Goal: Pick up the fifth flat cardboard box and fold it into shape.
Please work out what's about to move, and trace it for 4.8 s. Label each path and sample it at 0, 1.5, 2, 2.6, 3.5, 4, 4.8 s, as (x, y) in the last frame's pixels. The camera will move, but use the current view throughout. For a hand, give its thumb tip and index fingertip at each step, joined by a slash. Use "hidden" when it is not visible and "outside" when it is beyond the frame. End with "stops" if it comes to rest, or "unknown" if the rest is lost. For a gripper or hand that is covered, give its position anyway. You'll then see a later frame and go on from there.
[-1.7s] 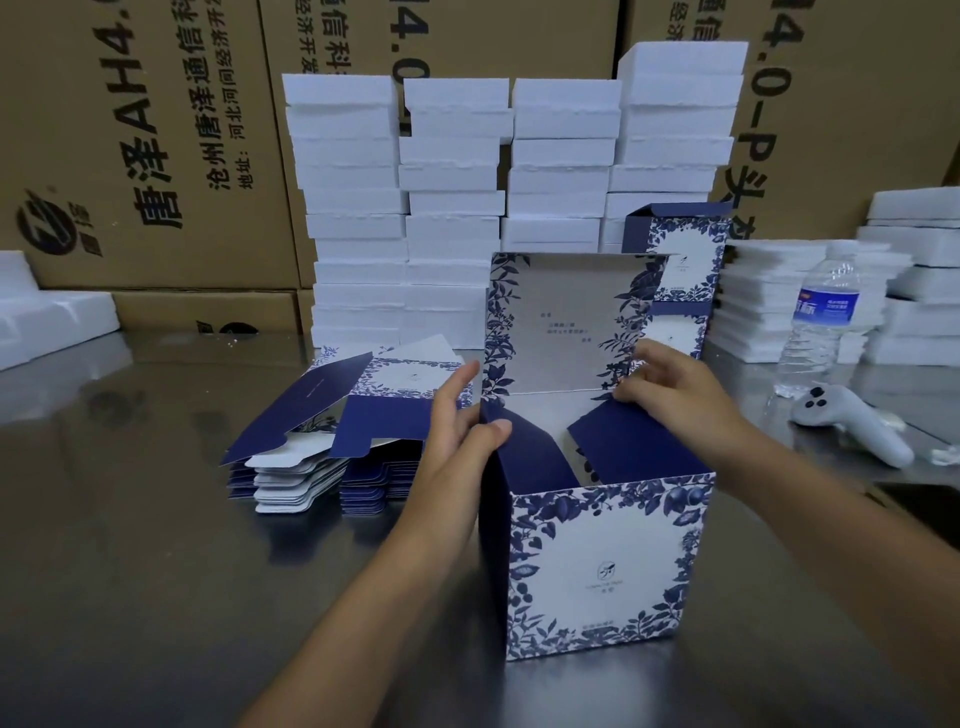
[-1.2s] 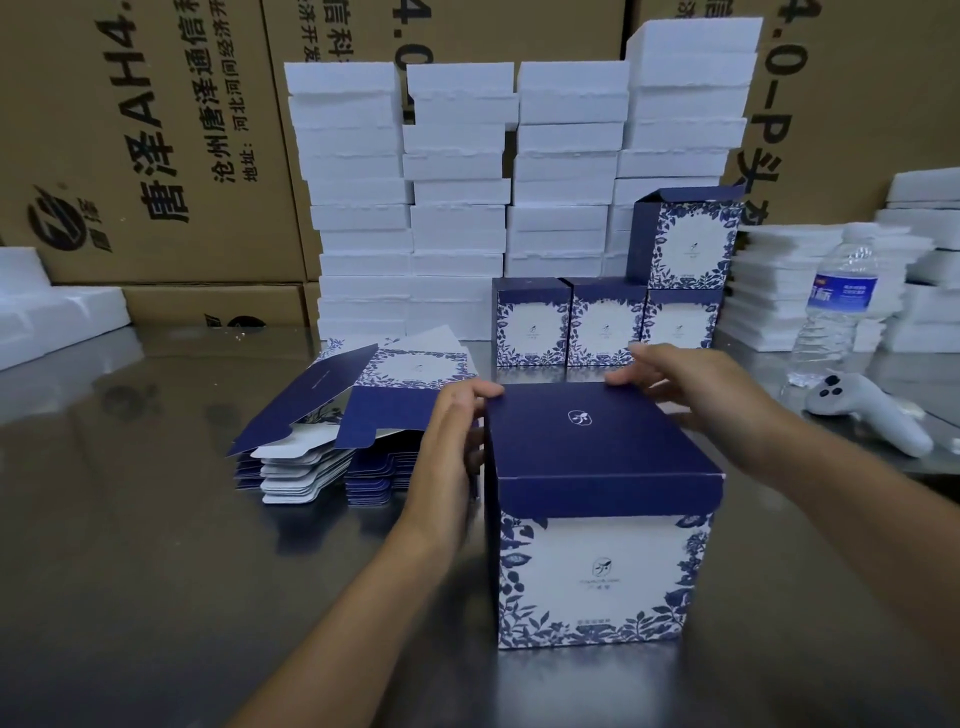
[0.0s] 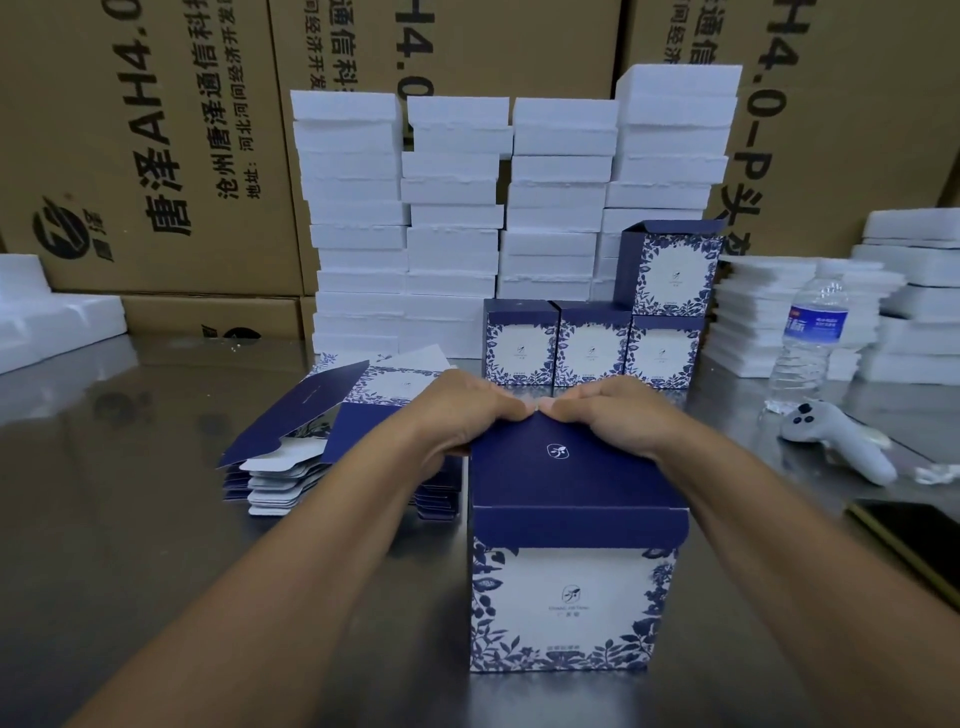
navy and white floral cardboard box: (570, 537) (573, 544) (569, 544) (579, 497) (555, 491) (561, 491) (561, 486)
left hand: (533, 410)/(524, 422) (504, 394)/(499, 425) (491, 397)/(462, 429) (527, 392)/(510, 374) (545, 446)/(552, 436) (513, 440)/(526, 433) (508, 437)/(528, 433)
right hand: (535, 404)/(538, 417) (575, 397)/(579, 429) (593, 396)/(581, 415) (632, 412)/(635, 388) (562, 445)/(571, 434) (598, 445)/(596, 445) (627, 438)/(612, 435)

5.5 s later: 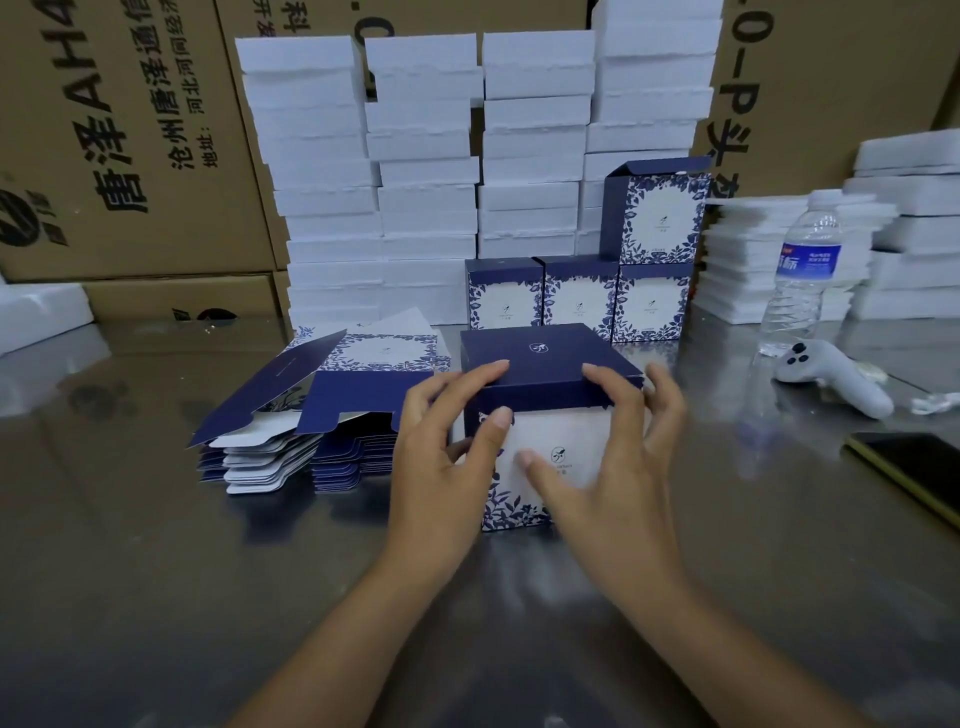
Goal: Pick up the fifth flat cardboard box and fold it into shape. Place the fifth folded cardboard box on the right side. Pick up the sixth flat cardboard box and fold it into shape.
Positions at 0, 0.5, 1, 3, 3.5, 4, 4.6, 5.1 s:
navy and white floral cardboard box: (549, 426) (569, 385) hidden (583, 217) stops
navy and white floral cardboard box: (330, 371) (330, 371) (330, 371) hidden (419, 362) (575, 353) (558, 380) (548, 410)
left hand: (506, 409)/(511, 365) (528, 420)/(539, 375) unknown
right hand: (519, 451)/(578, 368) (531, 430)/(621, 324) unknown

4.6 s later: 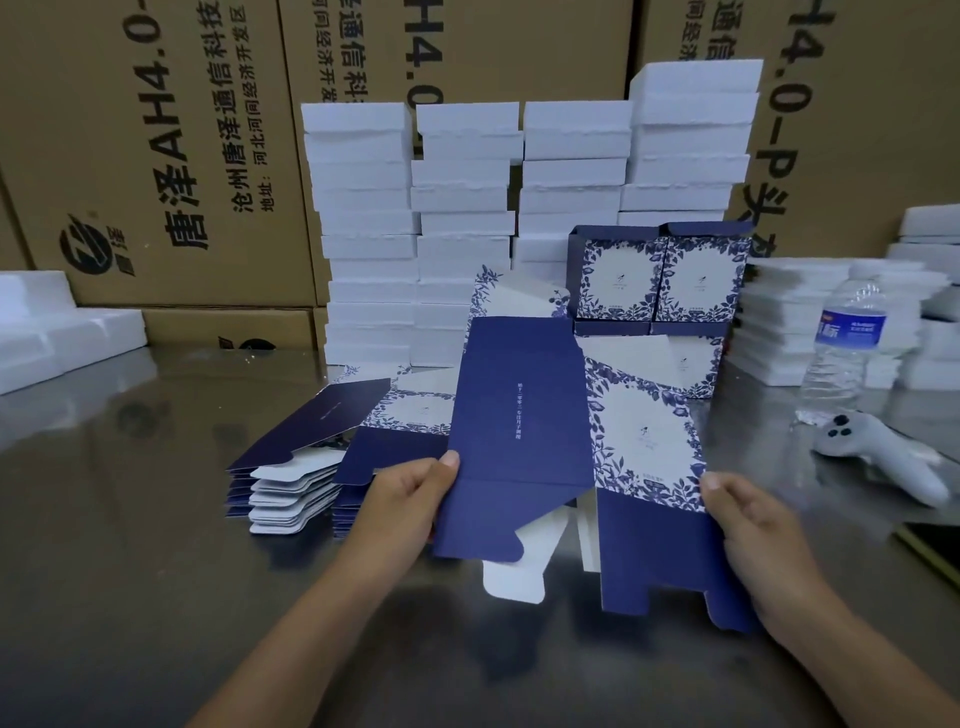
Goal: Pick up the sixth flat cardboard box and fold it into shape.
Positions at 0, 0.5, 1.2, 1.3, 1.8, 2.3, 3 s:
navy and white floral cardboard box: (582, 443) (570, 474) (566, 509) (568, 508) (566, 533) (561, 542) (571, 556)
left hand: (454, 445)/(458, 494) (442, 474)/(426, 519) (439, 461)/(466, 500) (435, 457)/(470, 486) (435, 453)/(455, 497) (429, 443)/(431, 495) (427, 440)/(468, 466)
right hand: (697, 479)/(683, 494) (689, 477)/(671, 506) (686, 477)/(663, 507) (683, 479)/(656, 503) (686, 474)/(662, 498) (675, 480)/(659, 511) (674, 478)/(677, 518)

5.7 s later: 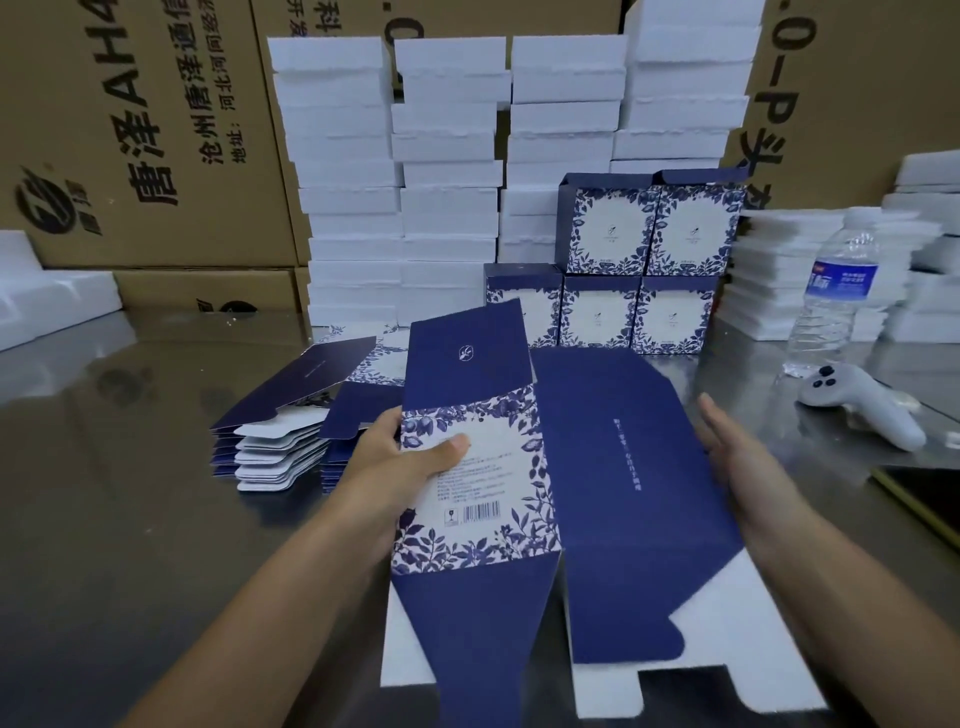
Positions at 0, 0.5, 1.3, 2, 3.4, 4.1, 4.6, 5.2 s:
navy and white floral cardboard box: (552, 495) (565, 512) (562, 498) (555, 479) (527, 432) (524, 395) (540, 414) (536, 416)
left hand: (472, 445)/(447, 418) (443, 414)/(455, 433) (413, 401)/(435, 449) (406, 402)/(431, 442) (396, 410)/(401, 433) (393, 406)/(409, 442) (451, 402)/(461, 420) (475, 480)/(494, 429)
right hand: (682, 394)/(630, 417) (660, 419)/(633, 437) (663, 420)/(657, 463) (666, 421)/(666, 470) (649, 431)/(650, 479) (648, 423)/(638, 467) (633, 435)/(628, 437) (558, 511)/(612, 385)

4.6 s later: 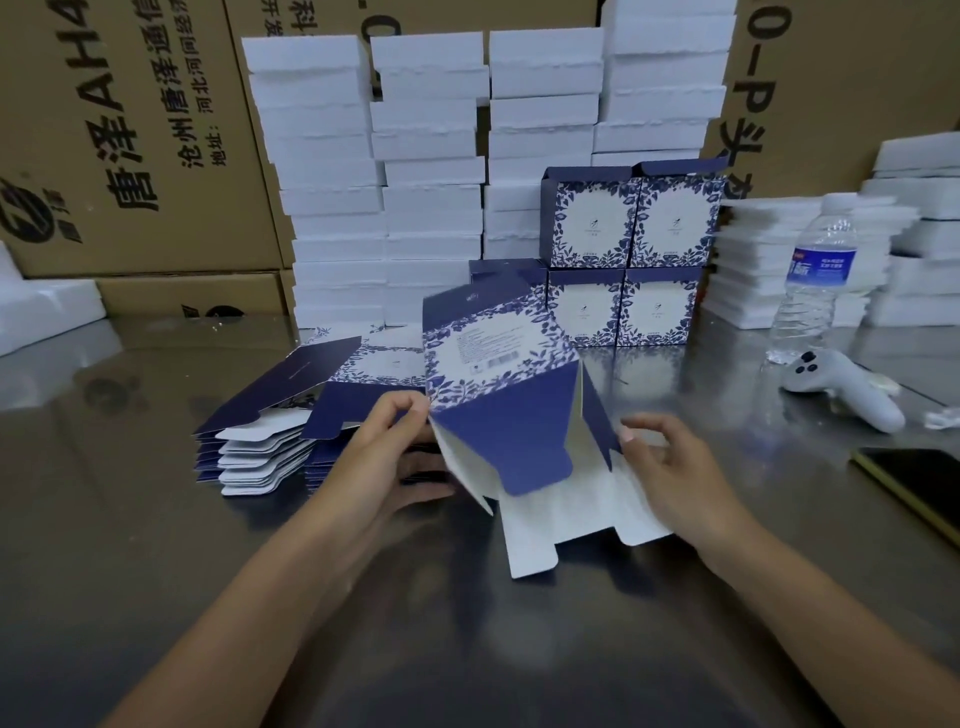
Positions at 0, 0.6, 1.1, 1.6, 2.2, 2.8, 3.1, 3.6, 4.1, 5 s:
left hand: (432, 399)/(442, 417) (460, 476)/(477, 425) (470, 455)/(467, 405) (455, 422)/(477, 428) (478, 455)/(458, 421) (500, 467)/(498, 474) (514, 476)/(521, 500) (547, 476)/(545, 502) (519, 469)/(525, 501) (472, 438)/(459, 500)
right hand: (615, 426)/(611, 428) (539, 504)/(592, 377) (600, 415)/(579, 464) (588, 422)/(572, 403) (581, 440)/(588, 496) (559, 457)/(574, 496) (553, 456)/(568, 501) (531, 473)/(560, 519) (549, 466)/(574, 510) (571, 441)/(597, 439)

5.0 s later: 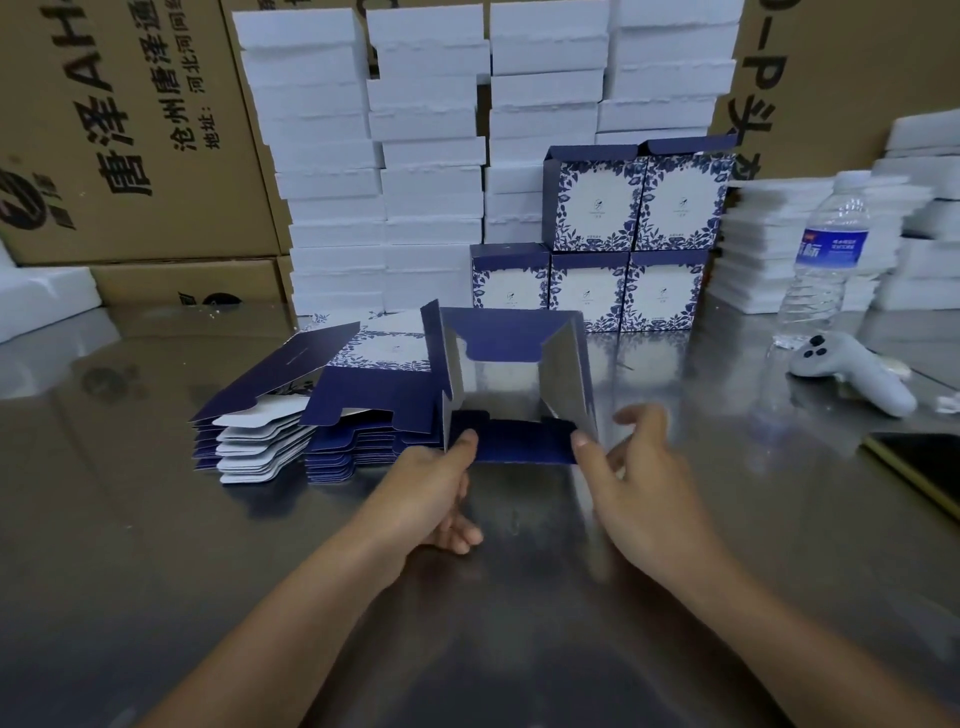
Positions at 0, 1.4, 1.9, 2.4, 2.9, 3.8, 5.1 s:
navy and white floral cardboard box: (511, 386) (532, 418) (533, 418) (527, 413) (527, 413) (495, 407) (590, 424)
left hand: (474, 424)/(462, 487) (509, 396)/(490, 380) (511, 393)/(490, 384) (508, 394)/(479, 378) (502, 402)/(482, 378) (455, 369)/(441, 370) (523, 434)/(512, 359)
right hand: (577, 426)/(603, 424) (601, 398)/(630, 436) (593, 400)/(629, 441) (570, 425)/(631, 472) (562, 455)/(614, 492) (556, 465)/(605, 497) (629, 365)/(633, 392)

